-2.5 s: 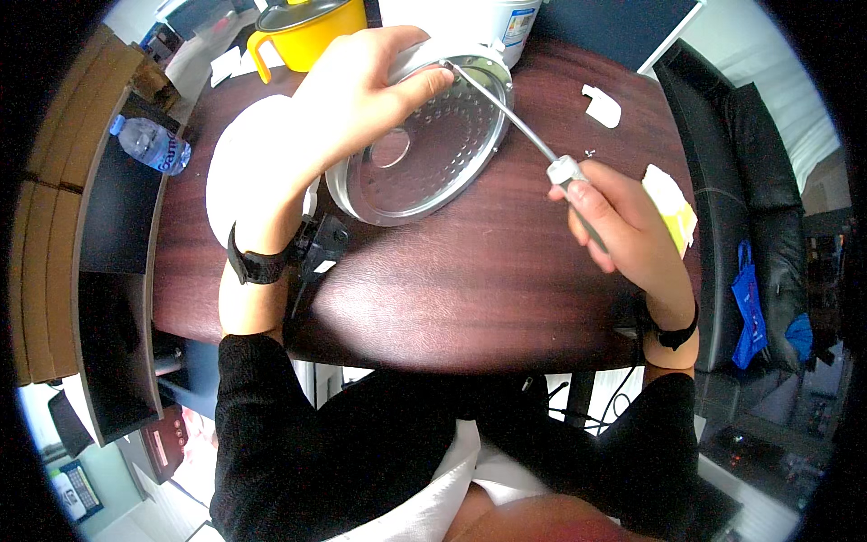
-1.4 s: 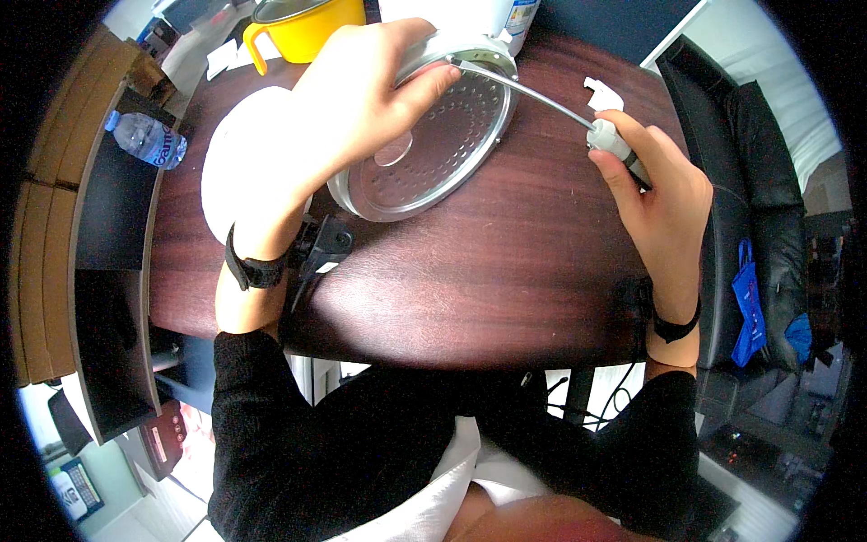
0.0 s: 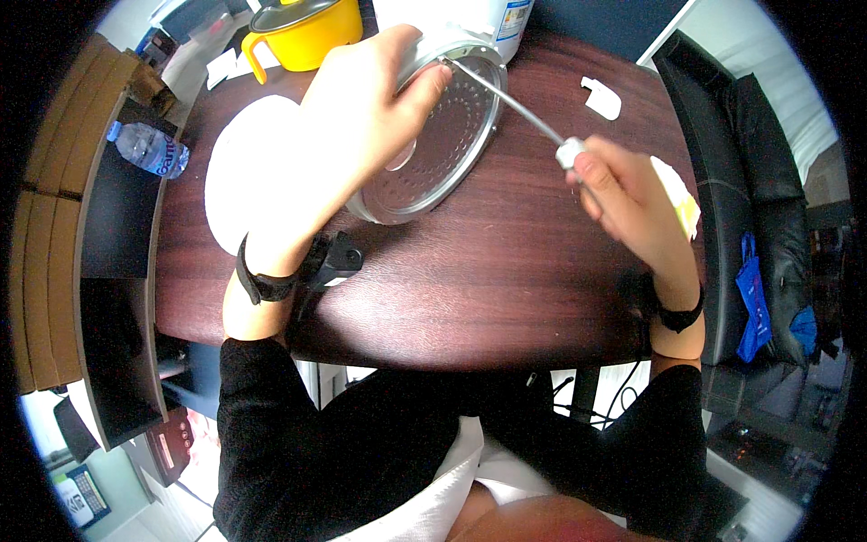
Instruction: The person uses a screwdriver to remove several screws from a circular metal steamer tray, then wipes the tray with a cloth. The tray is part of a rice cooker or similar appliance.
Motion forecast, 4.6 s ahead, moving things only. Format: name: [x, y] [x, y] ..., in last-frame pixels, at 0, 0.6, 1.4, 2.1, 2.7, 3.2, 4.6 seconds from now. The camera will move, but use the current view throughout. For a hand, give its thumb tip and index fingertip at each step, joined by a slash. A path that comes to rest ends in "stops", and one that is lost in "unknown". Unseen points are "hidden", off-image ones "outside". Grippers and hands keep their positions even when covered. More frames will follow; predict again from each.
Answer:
round metal steamer tray with white rim: [425, 126] [428, 129] [444, 116] [463, 104] [468, 74] [460, 80] [467, 75]
gray and white screwdriver: [566, 149] [553, 165] [542, 180] [600, 140] [552, 181] [587, 127] [545, 193]
left hand: [459, 78]/[413, 38] [446, 77]/[406, 40] [455, 66]/[406, 25] [450, 65]/[415, 20] [454, 57]/[409, 17] [452, 50]/[413, 13] [455, 60]/[422, 23]
right hand: [578, 156]/[577, 176] [568, 153]/[545, 210] [565, 161]/[538, 230] [593, 159]/[607, 146] [574, 171]/[548, 235] [581, 143]/[606, 143] [567, 184]/[537, 249]

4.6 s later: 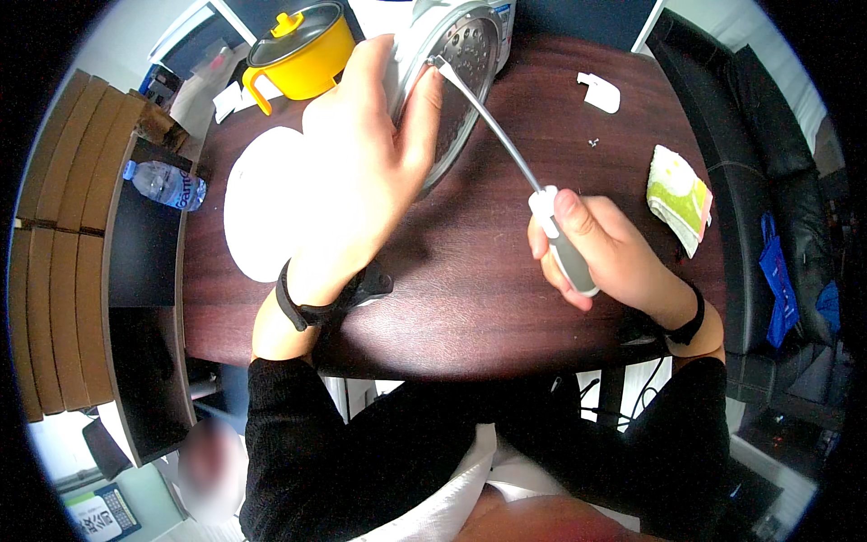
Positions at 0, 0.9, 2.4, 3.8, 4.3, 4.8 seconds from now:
gray and white screwdriver: [540, 198] [548, 172] [549, 183] [594, 137] [556, 190] [584, 134]
right hand: [559, 186]/[539, 254] [565, 161]/[557, 225] [565, 169]/[558, 239] [577, 163]/[608, 143] [573, 181]/[561, 245] [574, 156]/[601, 145]

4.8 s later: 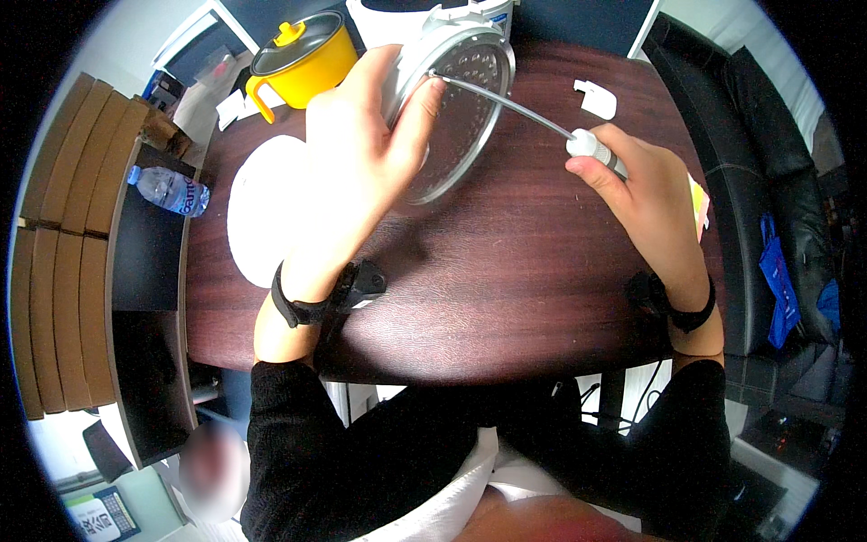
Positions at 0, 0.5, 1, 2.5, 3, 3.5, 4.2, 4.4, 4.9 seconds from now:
gray and white screwdriver: [577, 141] [558, 181] [555, 183] [568, 139] [553, 175] [550, 180] [558, 167] [570, 139] [554, 172]
left hand: [440, 83]/[409, 59] [441, 85]/[410, 67] [436, 82]/[404, 61] [428, 83]/[397, 54] [428, 80]/[392, 55] [430, 84]/[398, 60] [431, 89]/[399, 60] [428, 83]/[398, 60] [427, 78]/[394, 54]
right hand: [568, 162]/[595, 151] [583, 164]/[569, 233] [566, 182]/[566, 232] [559, 162]/[587, 157] [570, 167]/[563, 223] [569, 169]/[562, 229] [563, 175]/[570, 204] [560, 159]/[590, 154] [573, 166]/[567, 220]

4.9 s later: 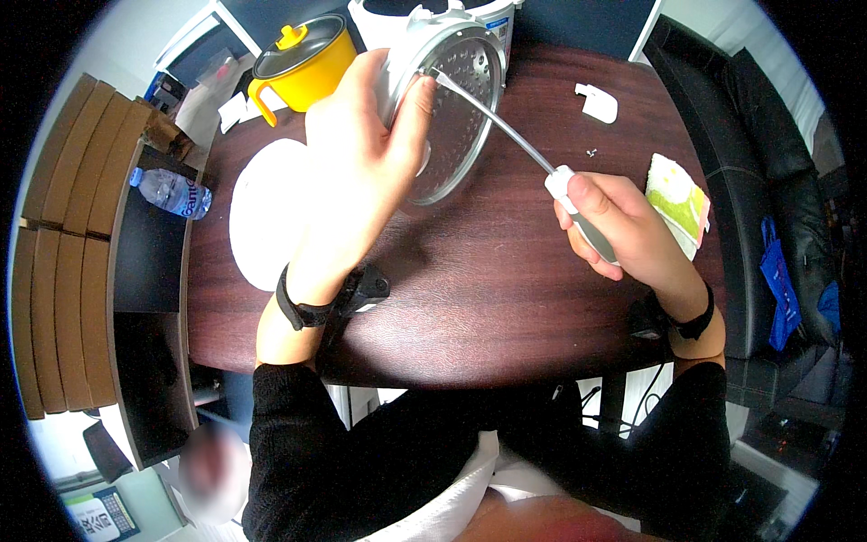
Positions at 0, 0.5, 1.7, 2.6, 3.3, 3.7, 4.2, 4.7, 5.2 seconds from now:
round metal steamer tray with white rim: [444, 111] [448, 108] [451, 117] [449, 113] [446, 130] [446, 130] [445, 129] [447, 122] [447, 140]
gray and white screwdriver: [557, 178] [565, 165] [557, 182] [562, 182] [568, 170] [558, 178] [555, 178] [557, 175] [585, 174]
left hand: [432, 83]/[399, 59] [439, 94]/[405, 60] [436, 89]/[407, 64] [442, 96]/[407, 66] [436, 89]/[405, 68] [437, 90]/[408, 70] [438, 90]/[407, 68] [439, 93]/[406, 72] [442, 97]/[413, 81]
right hand: [575, 172]/[569, 225] [561, 183]/[577, 193] [575, 175]/[571, 229] [562, 192]/[572, 216] [584, 164]/[580, 219] [574, 170]/[570, 226] [572, 170]/[569, 226] [566, 174]/[570, 220] [579, 201]/[608, 206]

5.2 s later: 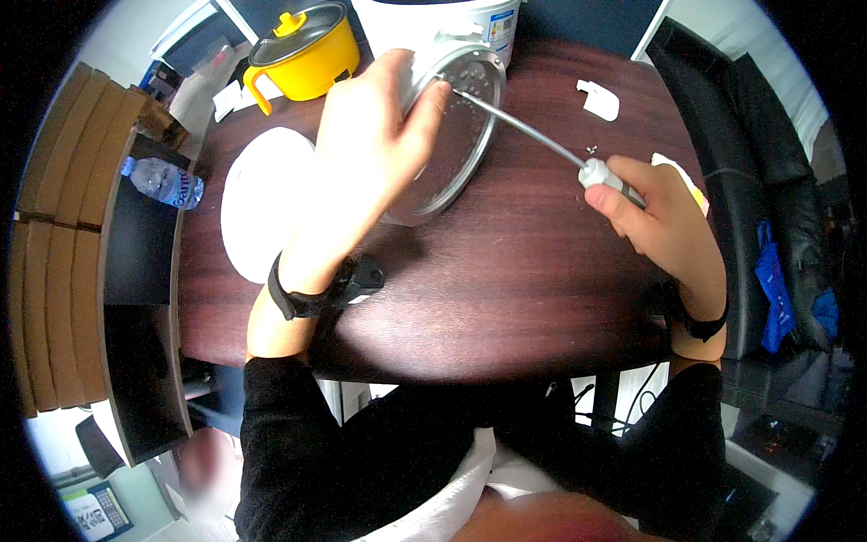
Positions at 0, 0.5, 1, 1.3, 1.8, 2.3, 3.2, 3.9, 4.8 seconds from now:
round metal steamer tray with white rim: [447, 130] [420, 145] [419, 155] [421, 176] [404, 204] [422, 160] [416, 145] [503, 95] [493, 124]
gray and white screwdriver: [588, 169] [543, 243] stops
small silver screw: hidden hidden [432, 80] [431, 80] [427, 78] [526, 73] hidden hidden hidden
left hand: [443, 85]/[413, 68] [425, 90]/[393, 66] [423, 90]/[392, 89] [416, 87]/[399, 84] [418, 88]/[400, 83] [423, 84]/[393, 77] [425, 85]/[393, 49] [428, 81]/[417, 48] [457, 115]/[436, 83]
right hand: [582, 197]/[610, 204] [550, 264]/[571, 247] [436, 91]/[445, 87] [435, 84]/[447, 82] [439, 89]/[435, 72] [526, 85]/[540, 73] [573, 139]/[591, 143] [573, 93]/[574, 95] [577, 201]/[599, 180]

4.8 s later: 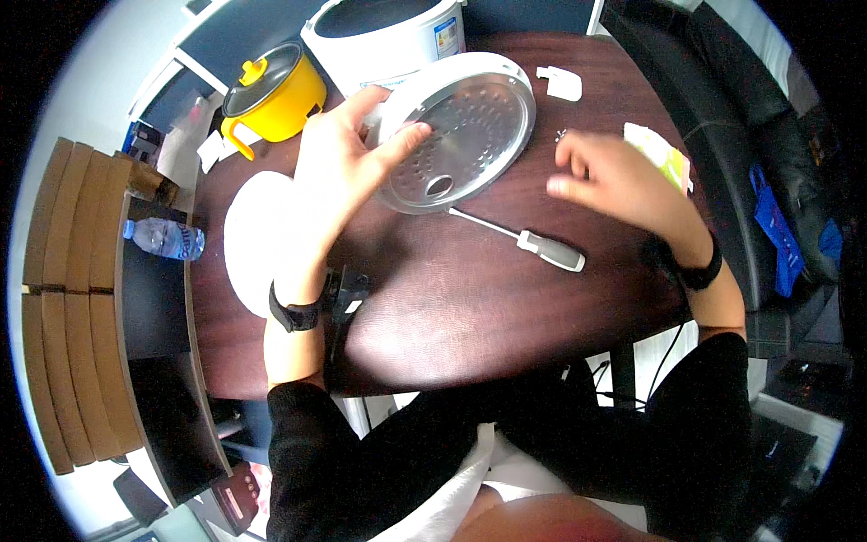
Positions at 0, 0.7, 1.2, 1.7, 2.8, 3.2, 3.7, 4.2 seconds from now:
round metal steamer tray with white rim: [455, 133] [450, 137] [428, 133] [429, 127] [436, 110] [435, 111] [439, 112] [443, 116]
gray and white screwdriver: [524, 238] [580, 216] [545, 181] [547, 181] [521, 164] [520, 168] [556, 114] [532, 180]
left hand: [419, 132]/[396, 105] [430, 125]/[409, 104] [423, 116]/[395, 104] [417, 113]/[398, 102] [423, 92]/[401, 78] [420, 90]/[394, 82] [427, 96]/[398, 83] [426, 106]/[402, 92]
right hand: [553, 189]/[572, 164] [611, 246]/[601, 241] [576, 201]/[566, 226] [578, 199]/[567, 226] [549, 175]/[531, 202] [542, 179]/[526, 205] [570, 134]/[577, 117] [545, 189]/[549, 219]

